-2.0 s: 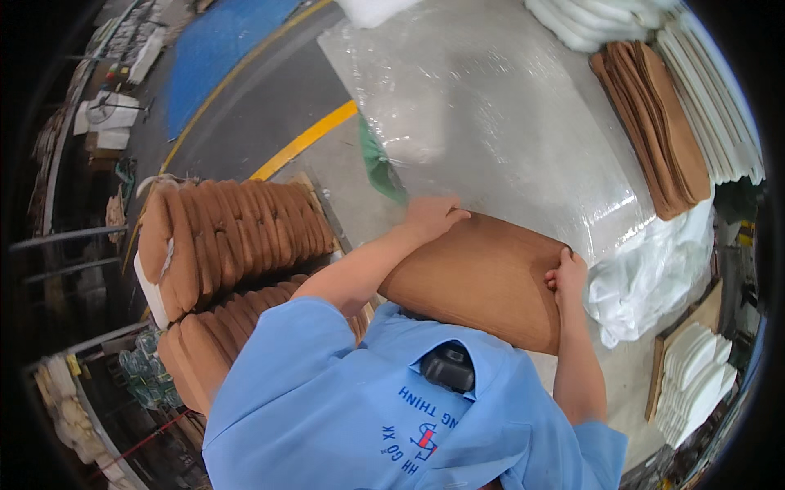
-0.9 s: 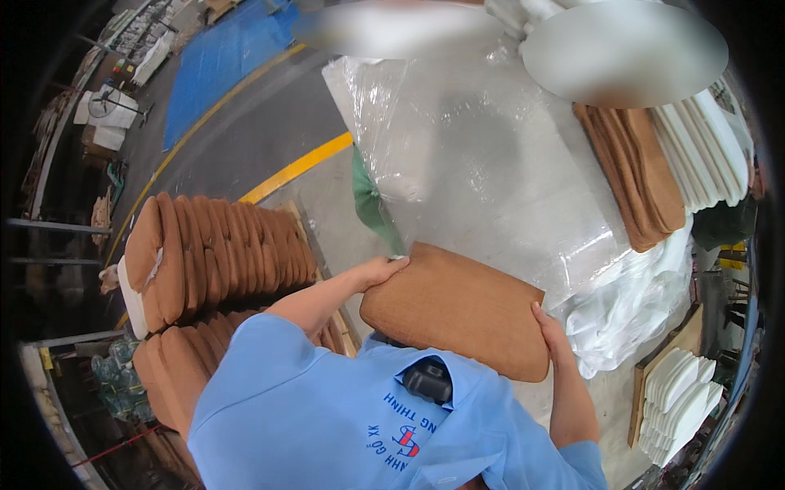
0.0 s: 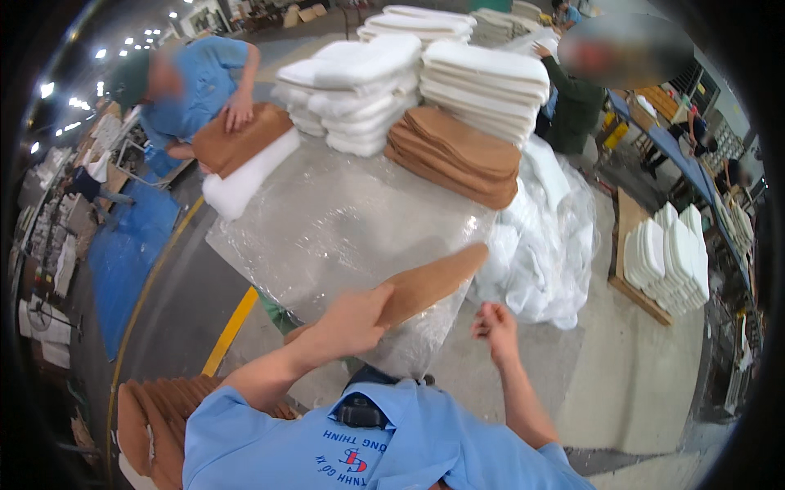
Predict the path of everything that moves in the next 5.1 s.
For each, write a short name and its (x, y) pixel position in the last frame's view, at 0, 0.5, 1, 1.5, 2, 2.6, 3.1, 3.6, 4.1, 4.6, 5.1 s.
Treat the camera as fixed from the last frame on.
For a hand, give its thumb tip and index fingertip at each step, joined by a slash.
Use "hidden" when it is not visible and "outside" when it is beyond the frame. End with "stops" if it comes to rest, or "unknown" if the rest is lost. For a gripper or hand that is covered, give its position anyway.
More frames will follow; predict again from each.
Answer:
padded chair panel in brown fabric cover: (399, 298) (395, 334) (408, 343) (408, 338) (405, 349) (396, 355) (400, 339) (398, 340) (408, 361) (407, 362) (397, 310)
left hand: (388, 330)/(388, 290) (412, 374)/(414, 329) (404, 322)/(395, 300) (392, 312)/(386, 314) (390, 305)/(390, 307) (364, 314)/(357, 319) (331, 303)/(328, 305) (330, 355)/(315, 350) (323, 350)/(323, 364) (319, 344)/(326, 358) (299, 315)/(302, 310)
right hand: (482, 307)/(479, 306) (429, 313)/(431, 297) (427, 304)/(428, 298) (423, 295)/(431, 301) (421, 290)/(428, 295) (426, 298)/(435, 302) (432, 284)/(437, 271) (453, 322)/(476, 327) (464, 320)/(478, 338) (462, 311)/(461, 334) (493, 266)/(469, 282)

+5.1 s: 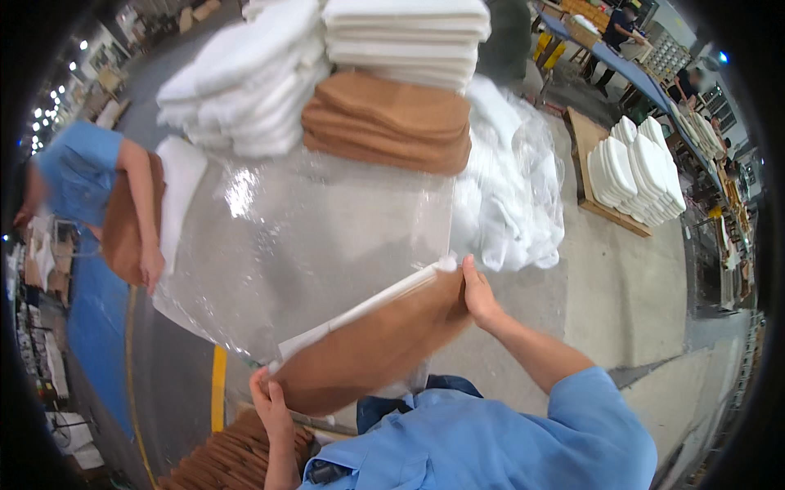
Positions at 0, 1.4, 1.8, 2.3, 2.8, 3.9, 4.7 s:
padded chair panel in brown fabric cover: (370, 341) (385, 305) (387, 303) (393, 297) (394, 300) (356, 330) (351, 316)
left hand: (271, 381)/(272, 370) (381, 361)/(359, 327) (382, 358)/(356, 324) (386, 358)/(358, 325) (394, 358)/(360, 325) (374, 393)/(340, 379) (367, 395)/(341, 376)
right hand: (466, 256)/(441, 276) (389, 254)/(389, 253) (395, 218)/(387, 209) (399, 210)/(404, 206) (377, 196)/(381, 202) (337, 384)/(325, 383) (343, 393)/(336, 393)

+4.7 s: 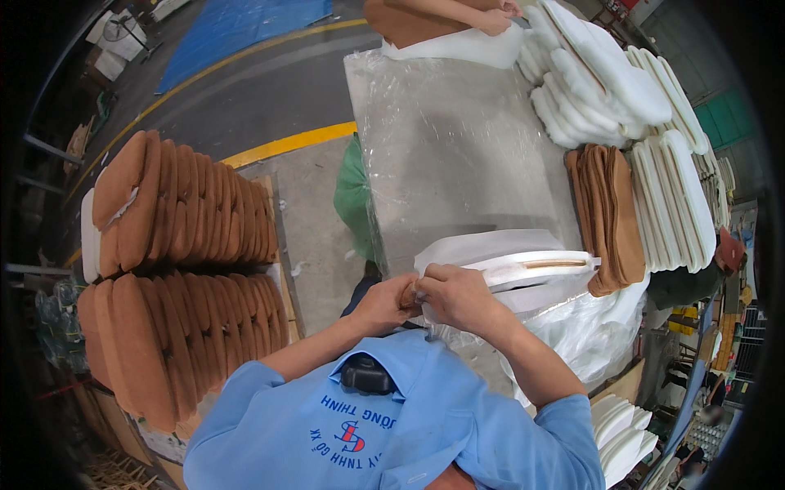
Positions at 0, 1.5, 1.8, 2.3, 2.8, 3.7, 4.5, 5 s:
padded chair panel in brown fabric cover: (503, 272) (517, 282) (497, 277) (491, 266) (515, 268) (507, 283) (525, 286) (520, 277)
small scrap of white batting: hidden (456, 257) (363, 180) hidden hidden hidden hidden hidden
left hand: (420, 314)/(424, 282) (452, 282)/(459, 263) (362, 185)/(361, 181) (363, 155)/(365, 151) (352, 182)/(357, 181) (586, 279)/(584, 286) (583, 267)/(576, 277) (588, 236)/(582, 247)
right hand: (428, 295)/(424, 289) (459, 269)/(484, 220) (462, 268)/(491, 231) (462, 266)/(480, 245) (442, 254)/(456, 231) (580, 285)/(588, 301) (561, 273)/(555, 284) (591, 262)/(591, 259)

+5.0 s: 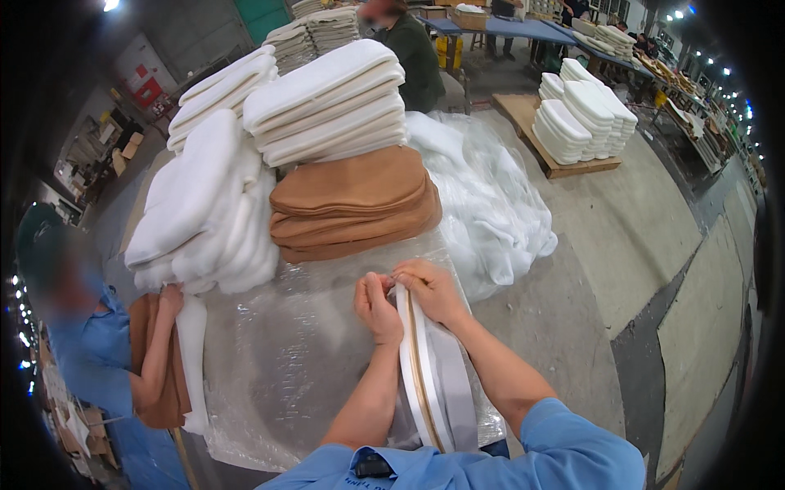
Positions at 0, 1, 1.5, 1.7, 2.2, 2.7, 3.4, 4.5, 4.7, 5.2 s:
padded chair panel in brown fabric cover: (422, 374) (393, 354) (389, 356) (386, 366) (367, 428) (442, 366) (442, 368) (442, 343) (439, 353) (426, 361)
left hand: (371, 276)/(385, 279) (381, 263)/(402, 285) (363, 264)/(393, 286) (349, 267)/(376, 282) (259, 416)/(275, 414) (427, 406)/(424, 380) (418, 277)/(420, 275) (415, 293)/(421, 277) (408, 255)/(424, 247) (418, 237)/(430, 244)
right hand: (402, 277)/(398, 273) (375, 320)/(378, 325) (378, 323)/(377, 325) (374, 323)/(369, 322) (492, 360)/(462, 380) (480, 236)/(453, 246) (427, 272)/(424, 267) (436, 245)/(431, 249) (434, 267)/(428, 270) (402, 289)/(398, 291)

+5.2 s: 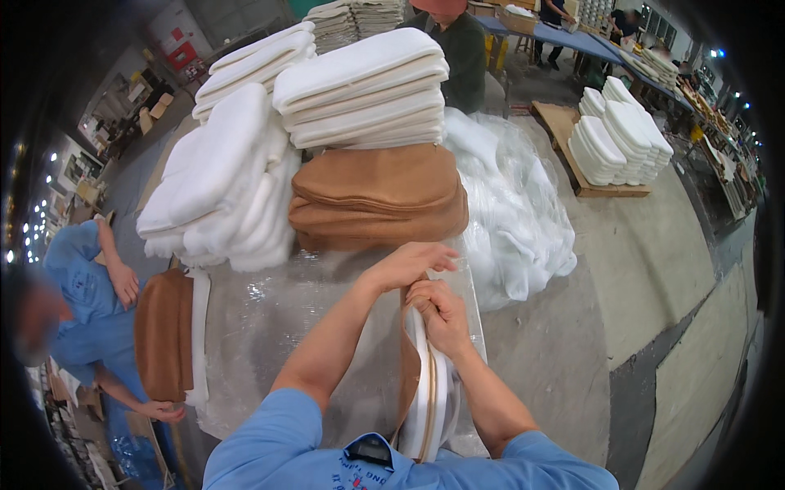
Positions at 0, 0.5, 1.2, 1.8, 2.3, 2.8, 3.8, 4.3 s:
padded chair panel in brown fabric cover: (427, 374) (416, 349) (426, 353) (415, 359) (412, 381) (441, 435) (442, 430) (413, 423)
left hand: (438, 244)/(449, 251) (387, 228)/(392, 214) (399, 333)/(402, 317) (290, 365)/(313, 357) (302, 390)/(325, 388) (395, 429)/(382, 417) (397, 407)/(387, 407) (301, 424)/(329, 418)
right hand: (414, 297)/(410, 298) (432, 195)/(402, 190) (414, 262)/(407, 259) (538, 311)/(509, 313) (517, 340)/(501, 341) (478, 385)/(486, 379) (466, 370)/(461, 368) (503, 416)/(497, 395)

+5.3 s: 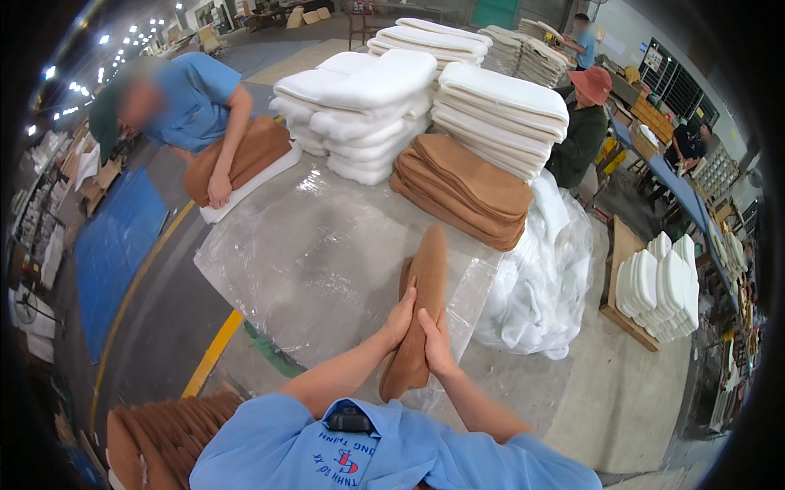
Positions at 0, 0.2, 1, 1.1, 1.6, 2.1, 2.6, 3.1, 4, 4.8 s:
padded chair panel in brown fabric cover: (418, 312) (415, 315) (425, 343) (432, 349) (439, 365) (429, 365) (434, 387) (439, 382) (425, 384) (445, 378)
left hand: (410, 286)/(417, 278) (407, 294)/(412, 288) (432, 312)/(433, 326) (433, 329)/(437, 340) (443, 357)/(437, 354) (449, 350)/(437, 350) (462, 348)/(451, 346) (470, 346)/(456, 346) (404, 362)/(391, 364) (417, 400)/(413, 381)
right hand: (420, 314)/(432, 291) (412, 288)/(432, 259) (503, 321)/(509, 305) (500, 345)/(500, 333) (464, 370)/(460, 367) (466, 370)/(462, 367) (463, 372)/(451, 367) (474, 366)/(465, 361) (457, 377)/(441, 385) (532, 334)/(501, 343)

